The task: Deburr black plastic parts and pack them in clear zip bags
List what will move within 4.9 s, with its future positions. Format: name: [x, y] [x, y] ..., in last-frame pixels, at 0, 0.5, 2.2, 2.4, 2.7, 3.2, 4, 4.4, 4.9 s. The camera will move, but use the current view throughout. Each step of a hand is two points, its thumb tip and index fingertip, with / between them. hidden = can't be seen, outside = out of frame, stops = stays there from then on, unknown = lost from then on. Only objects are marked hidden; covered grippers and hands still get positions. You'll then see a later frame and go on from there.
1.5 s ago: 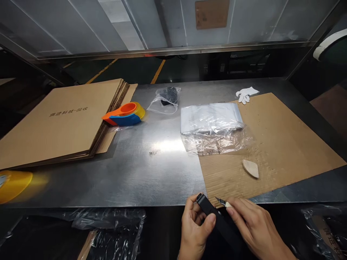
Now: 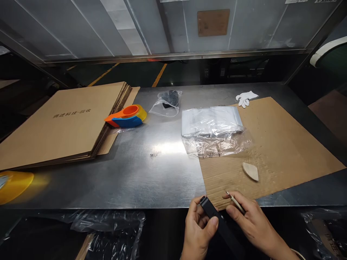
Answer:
black plastic part: [220, 222] [217, 218] hidden [226, 181] stops
cream-handled utility knife: [236, 203] [231, 200] [298, 174] stops
clear zip bag: hidden hidden hidden hidden hidden [227, 132] [232, 135] [246, 142] [231, 155]
left hand: [218, 217]/[209, 199] [224, 223]/[212, 199] unknown
right hand: [226, 204]/[223, 204] [219, 206]/[224, 215] [247, 156]/[246, 158] [227, 146]/[224, 146] [219, 139]/[219, 135] [221, 128]/[222, 127] [236, 140]/[232, 144] [253, 149]/[248, 151] [236, 163]/[239, 168]

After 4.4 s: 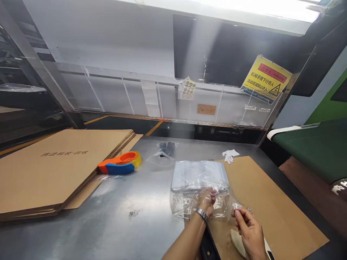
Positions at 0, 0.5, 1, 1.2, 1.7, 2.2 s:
black plastic part: [209, 247] [209, 247] [209, 247] [216, 258] outside outside
clear zip bag: [230, 201] [216, 217] [189, 223] [181, 230] [196, 237] [197, 246]
left hand: [212, 185]/[214, 186] [217, 222]/[212, 232] [185, 233]/[189, 226] [182, 244]/[185, 238] [191, 257]/[198, 249] outside
right hand: [236, 211]/[232, 212] [221, 228]/[224, 236] [219, 237]/[218, 239] outside outside outside/[214, 257]

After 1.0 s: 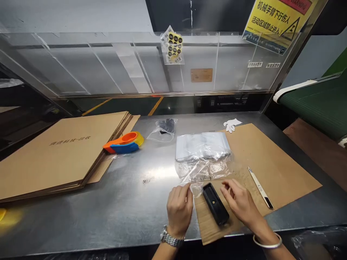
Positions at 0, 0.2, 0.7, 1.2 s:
black plastic part: [215, 204] [217, 206] [216, 219] [210, 216]
clear zip bag: [193, 183] [187, 189] [201, 192] [203, 199]
left hand: [190, 190]/[194, 186] [189, 198]/[192, 194] [198, 205]/[203, 200] [206, 222]/[211, 212]
right hand: [220, 191]/[219, 192] [229, 210]/[230, 218] [227, 221]/[228, 234] [221, 215]/[218, 205]

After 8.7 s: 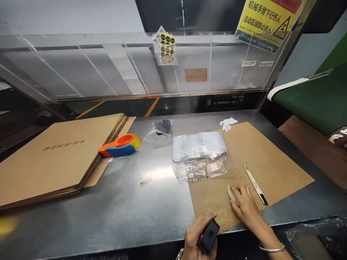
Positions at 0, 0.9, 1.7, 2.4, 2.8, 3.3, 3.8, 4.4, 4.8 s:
black plastic part: [209, 237] [205, 254] [194, 239] outside outside [195, 236] [190, 232] [188, 238] [196, 236]
beige wedge-shaped polishing pad: [233, 194] [214, 244] [213, 254] [209, 225] [209, 221] outside [205, 257] [228, 191] [229, 190]
left hand: [215, 239]/[215, 217] [215, 253]/[217, 245] [190, 217]/[192, 199] [194, 220]/[224, 225] [192, 230]/[204, 214] [185, 208]/[196, 201] [180, 207]/[191, 200] [174, 211]/[185, 197] [180, 212]/[185, 199]
right hand: [234, 200]/[229, 188] [220, 257]/[207, 230] outside/[209, 238] [218, 238]/[202, 221] [214, 236]/[202, 217] outside outside/[204, 259] [226, 198]/[226, 185] outside/[198, 218]

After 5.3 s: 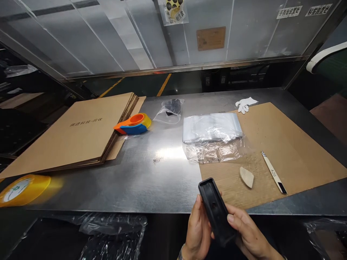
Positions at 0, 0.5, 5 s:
black plastic part: [216, 212] [209, 212] [186, 198]
left hand: [200, 193]/[214, 193] [196, 195]/[214, 198] [171, 189]/[192, 190]
right hand: [226, 214]/[211, 206] [252, 189]/[247, 184] unknown

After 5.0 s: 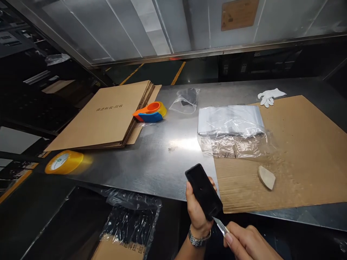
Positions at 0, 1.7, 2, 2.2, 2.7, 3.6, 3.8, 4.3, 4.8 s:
black plastic part: [204, 191] [190, 200] [190, 202] [190, 204] [193, 198] [196, 197] [200, 196] [202, 199] [203, 200]
cream-handled utility knife: hidden [222, 236] [221, 237] [221, 237] [231, 229] [220, 236] [235, 225] [235, 227] [235, 228]
left hand: [189, 181]/[211, 184] [172, 206]/[183, 180] [170, 211]/[182, 183] [172, 212]/[183, 184] [176, 199]/[188, 181] [181, 196]/[200, 186] [184, 188]/[201, 181] [188, 188]/[201, 175] [188, 190]/[209, 190]

